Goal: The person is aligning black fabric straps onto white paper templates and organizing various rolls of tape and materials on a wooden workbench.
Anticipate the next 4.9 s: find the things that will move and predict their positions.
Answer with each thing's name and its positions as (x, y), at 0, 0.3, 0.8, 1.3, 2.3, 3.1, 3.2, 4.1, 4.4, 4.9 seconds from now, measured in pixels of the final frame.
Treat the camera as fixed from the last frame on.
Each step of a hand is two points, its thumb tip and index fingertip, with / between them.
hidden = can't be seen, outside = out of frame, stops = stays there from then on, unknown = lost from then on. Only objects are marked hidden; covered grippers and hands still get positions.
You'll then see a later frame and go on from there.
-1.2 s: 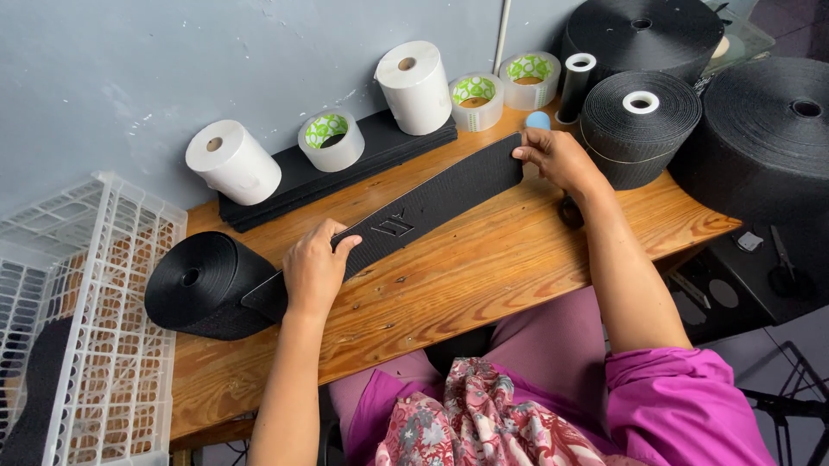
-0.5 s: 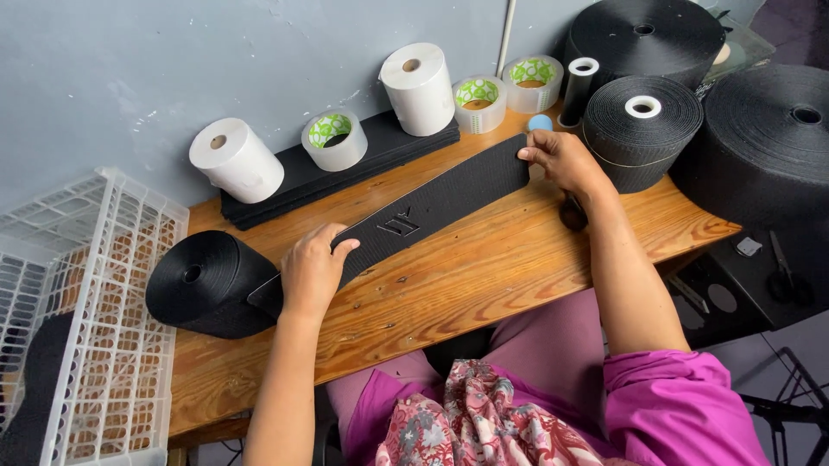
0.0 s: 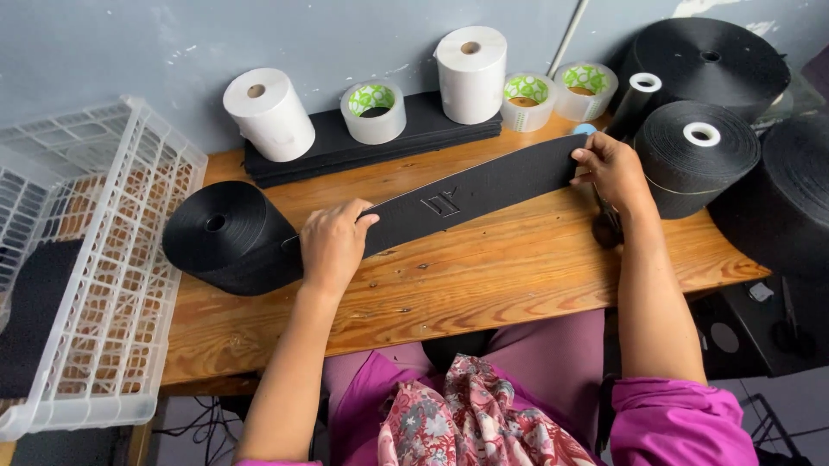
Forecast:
left hand: (374, 220)/(368, 212) (375, 220)/(371, 211) (372, 219)/(369, 212) (360, 221)/(355, 216) (330, 229)/(330, 225) stops

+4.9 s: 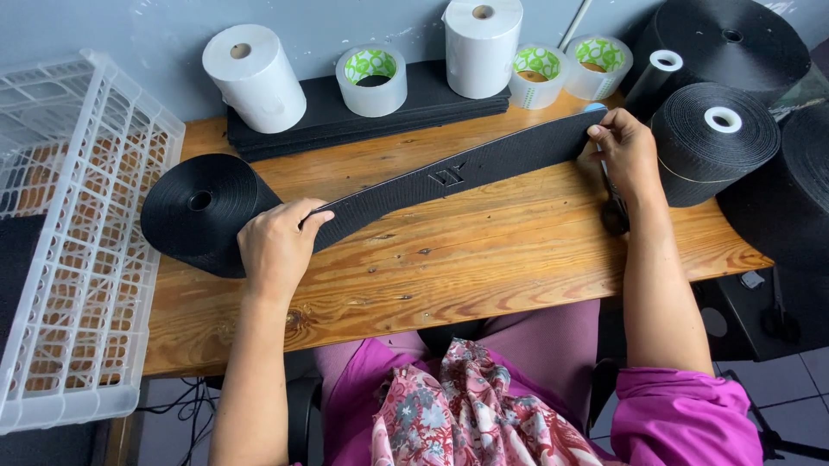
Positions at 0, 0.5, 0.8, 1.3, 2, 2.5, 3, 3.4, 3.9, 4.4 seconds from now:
left hand: (324, 211)/(323, 208) (336, 209)/(330, 205) (328, 203)/(321, 200) (320, 202)/(316, 199) (316, 198)/(305, 193) stops
right hand: (592, 125)/(596, 129) (591, 136)/(594, 105) (599, 119)/(604, 114) (591, 127)/(596, 127) (597, 129)/(607, 136) (598, 131)/(605, 129) (594, 131)/(603, 131) (589, 132)/(597, 136) stops

